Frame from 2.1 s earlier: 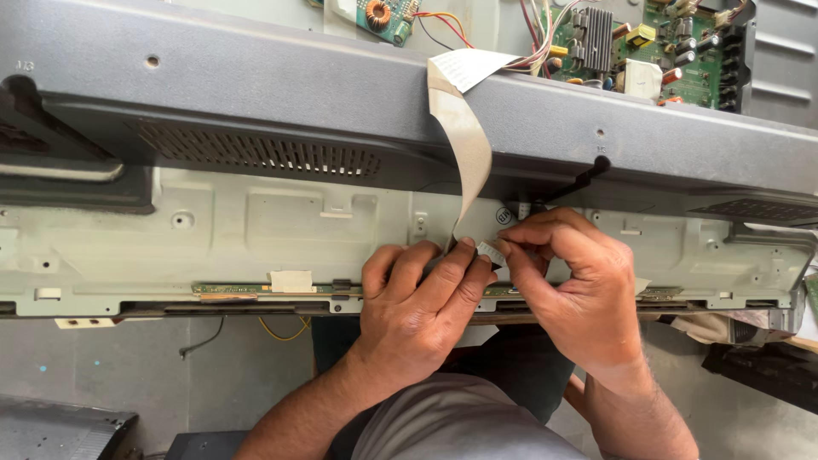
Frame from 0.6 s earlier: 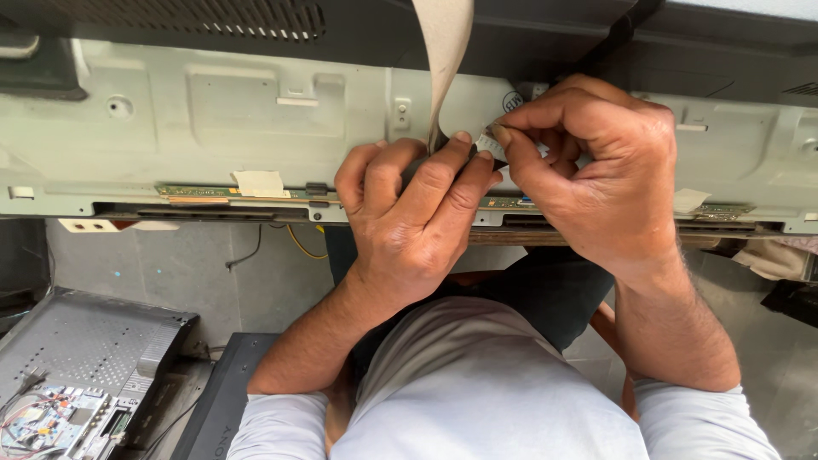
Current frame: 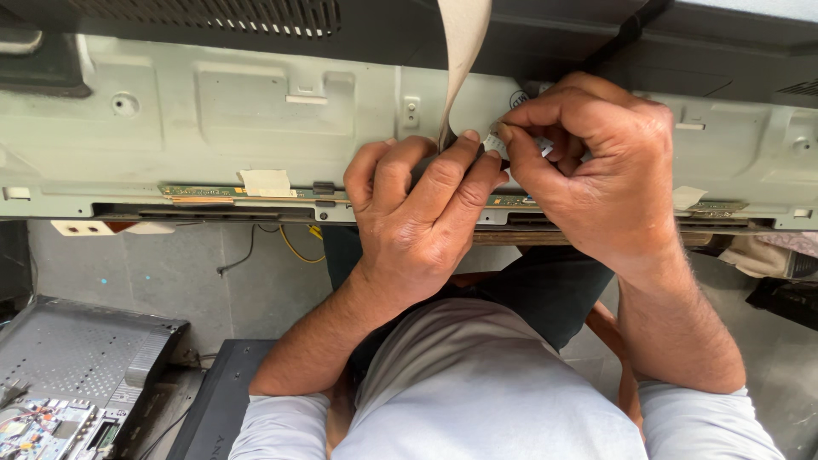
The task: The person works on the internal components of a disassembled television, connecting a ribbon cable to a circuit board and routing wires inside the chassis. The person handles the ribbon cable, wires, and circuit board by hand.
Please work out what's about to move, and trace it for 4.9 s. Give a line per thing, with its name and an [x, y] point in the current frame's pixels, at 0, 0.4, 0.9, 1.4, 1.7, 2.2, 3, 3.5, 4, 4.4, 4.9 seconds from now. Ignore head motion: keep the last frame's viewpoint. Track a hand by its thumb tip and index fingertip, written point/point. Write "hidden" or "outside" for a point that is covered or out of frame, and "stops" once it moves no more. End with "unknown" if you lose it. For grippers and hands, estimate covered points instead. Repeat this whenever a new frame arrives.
beige flat ribbon cable: [460, 61] [466, 58] [467, 56] [466, 52] [461, 50] [458, 52] [463, 49] [467, 44] [471, 46] [469, 44] [477, 43]
small metal razor blade: [496, 128] [498, 127] [497, 129] [500, 128] [498, 129] [498, 129] [543, 132] [537, 124] [519, 122] [508, 126] [508, 122]
right hand: [513, 126]/[514, 124] [516, 128]/[518, 121] [518, 131]/[518, 124] [516, 128]/[517, 122] [516, 129]/[516, 122] [517, 134]/[517, 125] [550, 126]/[554, 116] [535, 139]/[539, 128] [523, 132]/[529, 122] [513, 129]/[522, 129] [516, 127]/[529, 124]

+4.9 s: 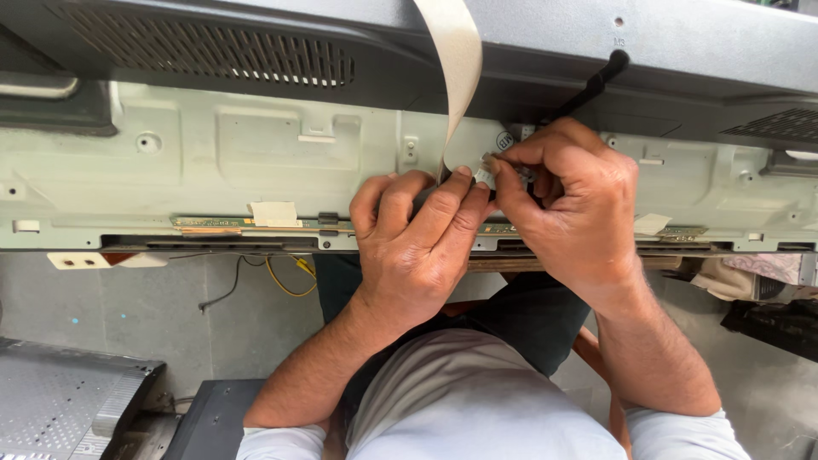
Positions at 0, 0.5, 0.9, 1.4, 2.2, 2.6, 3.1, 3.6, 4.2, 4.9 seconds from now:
small metal razor blade: [491, 158] [489, 162] [490, 158] [489, 158] [497, 159] [484, 160] [487, 159] [489, 155] [540, 209] [540, 198]
right hand: [499, 163]/[510, 160] [496, 165]/[509, 164] [499, 160]/[509, 159] [498, 162]/[511, 160] [503, 162]/[511, 165] [491, 167]/[501, 164] [495, 164]/[505, 161] [497, 160]/[507, 157] [532, 209]/[541, 213] [552, 193]/[564, 201]

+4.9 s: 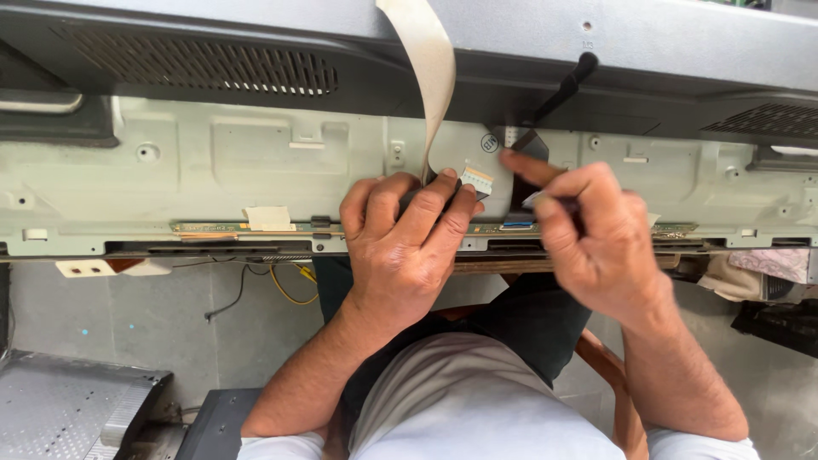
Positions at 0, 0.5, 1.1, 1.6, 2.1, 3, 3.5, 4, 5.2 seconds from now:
small metal razor blade: [534, 199] [532, 178] [522, 185] [503, 170] stops
left hand: [473, 210]/[468, 186] [456, 212]/[471, 185] [469, 203]/[470, 182] [456, 210]/[473, 185] [458, 206]/[472, 185] [452, 208]/[468, 182] [457, 205]/[469, 182] [462, 203]/[468, 180] [456, 206]/[472, 180]
right hand: [546, 194]/[558, 202] [546, 181]/[551, 184] [531, 185]/[540, 195] [511, 178]/[519, 174] [509, 179]/[511, 173] [502, 177]/[509, 170] [500, 178]/[511, 175] stops

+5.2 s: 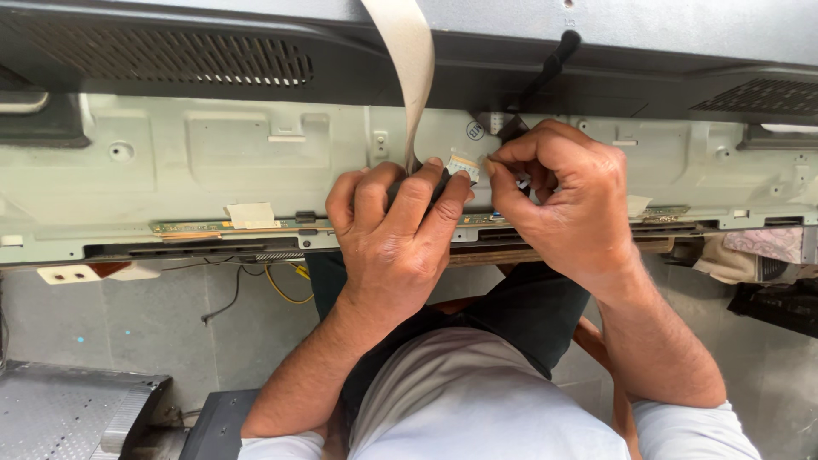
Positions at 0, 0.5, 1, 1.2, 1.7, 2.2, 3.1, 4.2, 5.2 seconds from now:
small metal razor blade: [488, 160] [487, 158] [488, 155] [474, 154] [469, 155] [471, 153] [466, 151] [459, 149] [479, 162]
left hand: [447, 198]/[462, 171] [446, 201]/[463, 172] [452, 197]/[463, 171] [466, 193]/[457, 170] [465, 193]/[458, 171] [466, 193]/[460, 168] [462, 195]/[457, 170] [455, 193]/[455, 171] [434, 201]/[454, 174]
right hand: [496, 168]/[505, 164] [494, 163]/[502, 158] [497, 159]/[504, 155] [486, 157]/[491, 152] [481, 160]/[485, 152] [483, 158]/[488, 152] [480, 158]/[485, 150] [471, 153]/[476, 145] [493, 167]/[498, 159]

